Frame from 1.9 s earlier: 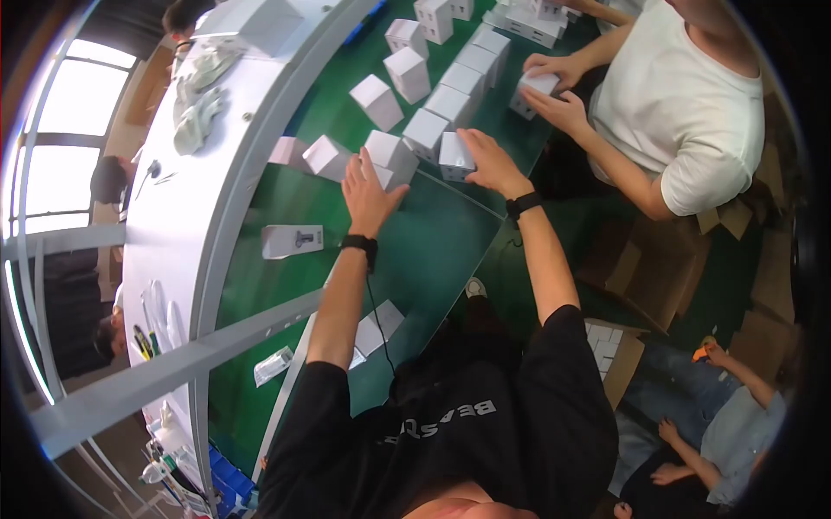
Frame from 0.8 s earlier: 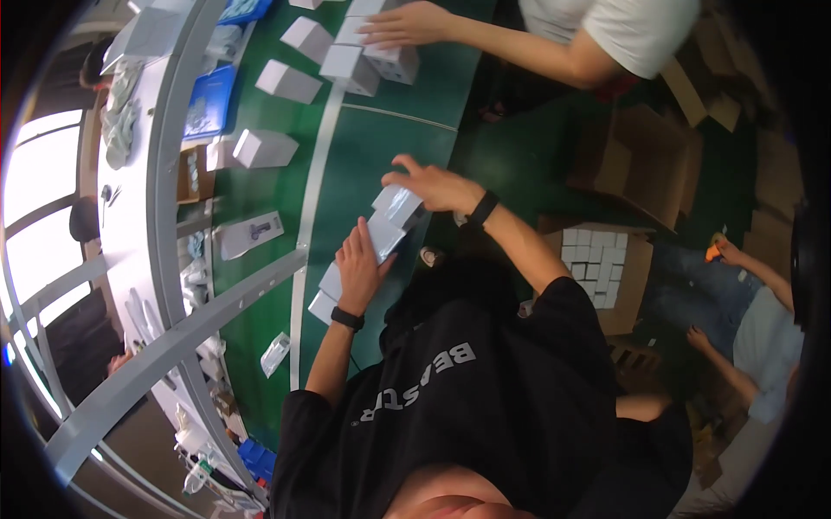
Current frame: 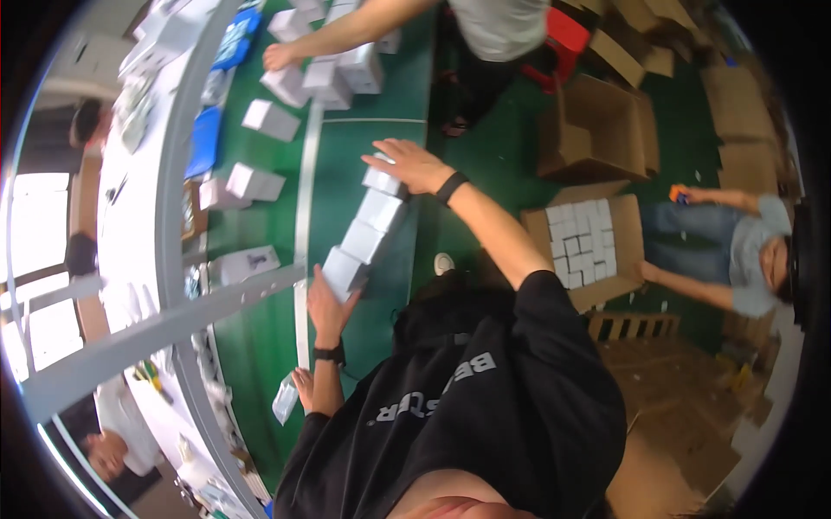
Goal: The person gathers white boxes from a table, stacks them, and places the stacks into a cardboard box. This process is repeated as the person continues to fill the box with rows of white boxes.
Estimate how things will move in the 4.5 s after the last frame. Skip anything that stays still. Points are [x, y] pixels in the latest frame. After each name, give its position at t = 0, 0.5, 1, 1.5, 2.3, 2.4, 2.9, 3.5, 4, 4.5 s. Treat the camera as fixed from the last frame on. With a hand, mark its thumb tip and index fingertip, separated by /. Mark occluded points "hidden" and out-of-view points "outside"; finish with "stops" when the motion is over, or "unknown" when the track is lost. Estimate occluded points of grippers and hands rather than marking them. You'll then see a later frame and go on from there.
large open cardboard carton: [595, 127] [595, 127] [595, 127] [586, 143] [541, 227] stops
small white box: [343, 272] [343, 270] [322, 286] [298, 300] [340, 274] [340, 272] [348, 266] [506, 213] [535, 200] [530, 210]
small white box: [362, 241] [363, 241] [348, 244] [348, 244] [356, 245] [358, 244] [366, 240] [544, 228] [562, 214] [553, 219]
small white box: [379, 210] [380, 210] [361, 213] [361, 213] [373, 215] [375, 213] [384, 211] [571, 241] [579, 228] [566, 232]
small white box: [384, 176] [389, 175] [372, 185] [372, 185] [381, 180] [375, 175] [401, 186] [589, 252] [589, 240] [575, 244]
left hand: [359, 292]/[317, 265] [359, 284]/[319, 264] [321, 304]/[285, 280] [292, 315]/[256, 292] [352, 296]/[311, 273] [356, 294]/[316, 270] [359, 288]/[323, 269] [493, 219]/[514, 188] [527, 205]/[539, 185] [526, 210]/[536, 193]
right hand: [406, 178]/[363, 156] [408, 208]/[359, 189] [542, 156]/[561, 150] [551, 193]/[553, 187] [419, 210]/[383, 173] [410, 193]/[366, 163] [418, 205]/[377, 188] [561, 267]/[577, 240] [573, 251]/[585, 232] [555, 252]/[569, 242]

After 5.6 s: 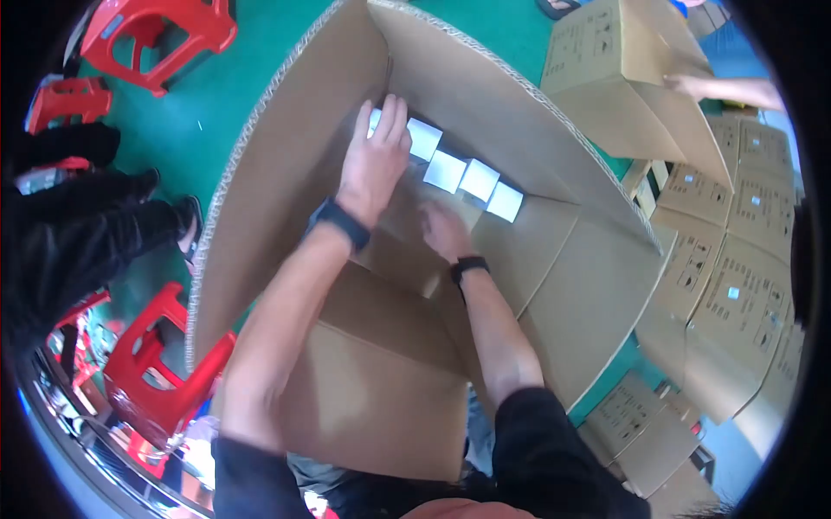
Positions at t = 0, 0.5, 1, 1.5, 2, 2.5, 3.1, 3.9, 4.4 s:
large open cardboard carton: [422, 247] [401, 248] [400, 249] [434, 322] stops
left hand: [390, 152]/[399, 123] [229, 272]/[224, 241] [251, 251]/[246, 230] [283, 310]/[278, 298] outside outside outside outside outside
right hand: [426, 225]/[424, 206] [367, 196]/[368, 188] [406, 182]/[410, 175] [413, 385]/[409, 340] outside/[317, 510] outside outside outside outside

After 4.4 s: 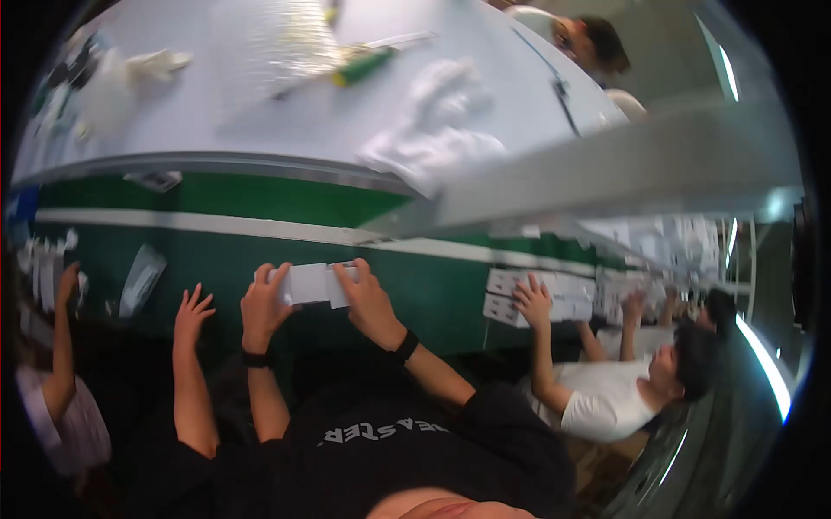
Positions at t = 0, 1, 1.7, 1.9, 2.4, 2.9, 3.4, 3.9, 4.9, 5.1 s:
small white box: [277, 285] [358, 307] [358, 303] [362, 308] [352, 312] [357, 312] [356, 305] [451, 386] [435, 428] [434, 427]
small white box: [308, 283] [391, 302] [382, 305] [388, 311] [393, 310] [396, 317] [389, 316] [449, 417] [424, 435] [424, 435]
small white box: [343, 283] [448, 308] [448, 308] [448, 308] [438, 309] [440, 321] [430, 328] [449, 447] [414, 447] [415, 447]
small white box: [501, 309] [501, 309] [501, 309] [501, 309] [501, 309] [445, 315] [437, 331] [427, 461] [398, 449] [401, 452]
small white box: [555, 308] [555, 308] [479, 309] [481, 312] [484, 311] [485, 318] [471, 339] [440, 484] [397, 465] [401, 465]
left hand: [295, 308]/[288, 264] [388, 337]/[404, 285] [369, 324]/[380, 285] [375, 332]/[383, 289] [403, 325]/[417, 286] [364, 332]/[380, 288] [352, 326]/[373, 295] [425, 388]/[451, 399] [414, 412]/[425, 419] [413, 413]/[424, 421]
right hand: [359, 297]/[342, 262] [462, 333]/[461, 309] [470, 324]/[482, 297] [470, 327]/[483, 299] [467, 328]/[478, 298] [461, 331]/[471, 299] [439, 350]/[455, 321] [397, 459]/[425, 462] [387, 447]/[395, 453] [387, 447]/[394, 453]

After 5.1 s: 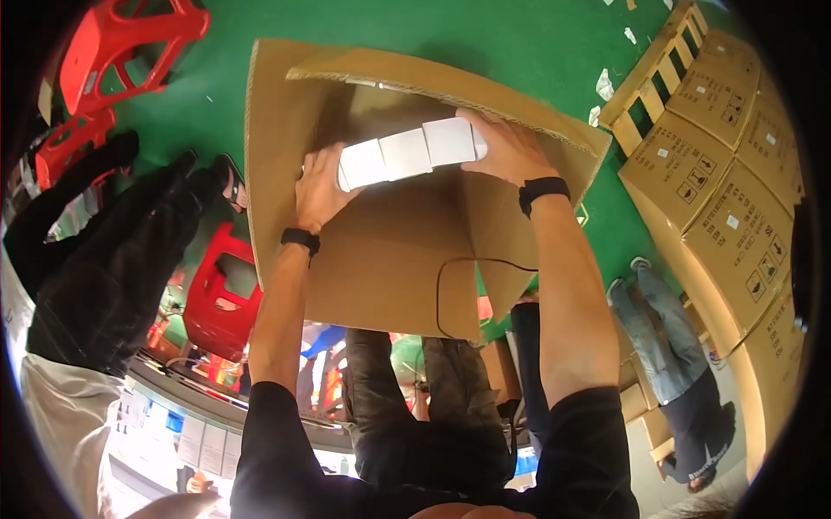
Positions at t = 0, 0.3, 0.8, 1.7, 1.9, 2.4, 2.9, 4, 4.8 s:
small white box: [325, 171] [342, 159] [365, 101] [364, 115] stops
small white box: [362, 163] [376, 158] [394, 109] [395, 118] stops
small white box: [406, 153] [415, 156] [423, 115] stops
small white box: [449, 141] [456, 153] [454, 125] stops
small white box: [484, 139] [494, 154] [482, 133] stops
small white box: hidden hidden hidden hidden hidden [338, 494] hidden hidden [391, 471]
small white box: hidden hidden hidden hidden hidden [298, 474] [298, 474] hidden [371, 475]
small white box: hidden hidden hidden hidden hidden [262, 484] [272, 482] hidden [353, 482]
left hand: [359, 186]/[343, 144] [367, 175]/[364, 136] [371, 122]/[384, 91] [380, 183]/[384, 184] [294, 310]/[294, 299] [360, 474]/[364, 467] [352, 469]/[348, 473] [357, 457]/[356, 456] [389, 474]/[375, 480]
right hand: [466, 171]/[466, 120] [471, 171]/[473, 130] [463, 144]/[475, 117] [434, 209]/[433, 201] [416, 279]/[410, 266] [339, 429]/[328, 426] [279, 475]/[272, 477] [317, 467]/[312, 472] [356, 471]/[355, 482]

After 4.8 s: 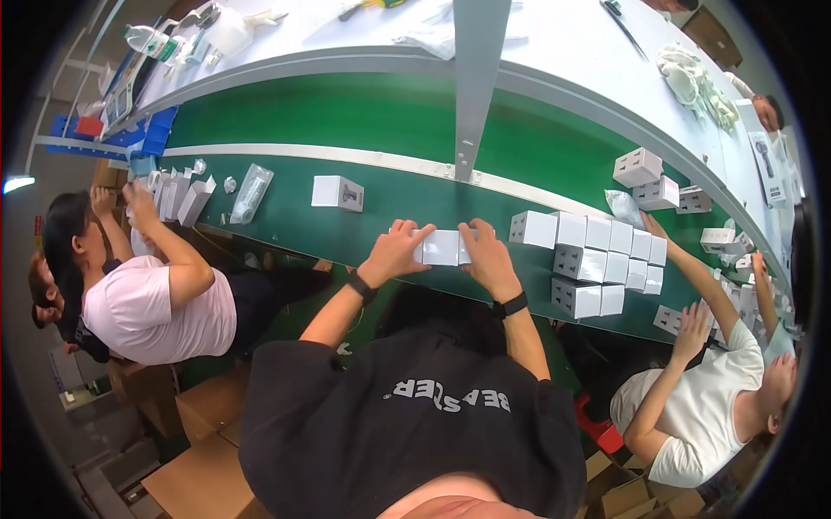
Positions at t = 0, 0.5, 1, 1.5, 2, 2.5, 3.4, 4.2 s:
small white box: [415, 247] [397, 244] [397, 244] [397, 244] [400, 245] [430, 246] [482, 457] [474, 421]
small white box: [441, 247] [431, 244] [431, 244] [431, 244] [436, 246] [461, 259] [462, 465] [458, 423]
small white box: [467, 247] [468, 249] [468, 249] [468, 249] [471, 253] [486, 266] [443, 473] [444, 426]
small white box: [338, 193] [338, 193] [342, 194] [372, 243] [384, 246] [407, 243] [499, 466] [486, 428]
small white box: [576, 298] [576, 298] [556, 300] [506, 270] [498, 260] [505, 268] [428, 480] [432, 431]
left hand: [422, 264]/[431, 224] [344, 202]/[346, 168] [326, 205]/[334, 164] [360, 258]/[373, 215] [380, 267]/[393, 219] [377, 249]/[392, 215] [488, 427]/[495, 448] [484, 392]/[482, 407]
right hand: [466, 269]/[462, 226] [548, 289]/[559, 261] [562, 315]/[562, 292] [505, 289]/[520, 254] [489, 278]/[491, 230] [469, 280]/[480, 248] [425, 440]/[434, 458] [431, 393]/[433, 407]

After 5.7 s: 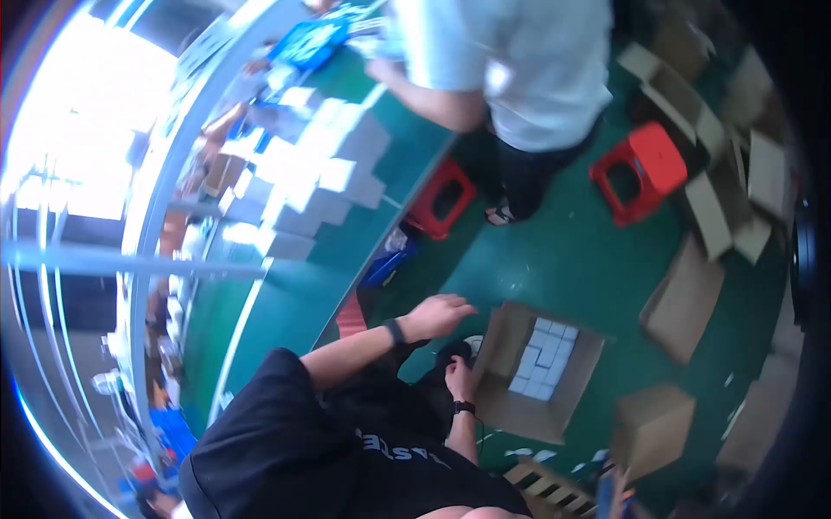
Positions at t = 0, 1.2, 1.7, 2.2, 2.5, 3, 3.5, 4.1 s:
small white box: hidden [250, 232] [236, 230] [259, 322] [264, 330] stops
small white box: hidden [253, 210] [249, 209] [272, 303] stops
small white box: hidden [246, 359] [246, 359] [246, 359] [246, 359] [263, 355] [278, 355] [277, 355]
small white box: [265, 242] [265, 242] [265, 242] [265, 242] [265, 242] [293, 275] [298, 282] [298, 282]
small white box: [328, 186] [328, 186] [328, 186] [328, 186] [328, 186] [328, 186] [325, 197] [361, 191]
left hand: [458, 318]/[470, 312] [247, 220]/[244, 218] [249, 235]/[242, 224] [280, 333]/[254, 309] [296, 338]/[264, 320] [277, 365]/[243, 343] [301, 364]/[263, 333] [296, 364]/[259, 336]
right hand: [455, 360]/[459, 352] [267, 204]/[253, 189] [267, 201]/[254, 196] [293, 299]/[263, 281] [294, 294]/[260, 267] [306, 272]/[277, 270] [329, 190]/[304, 182] [381, 188]/[342, 176]

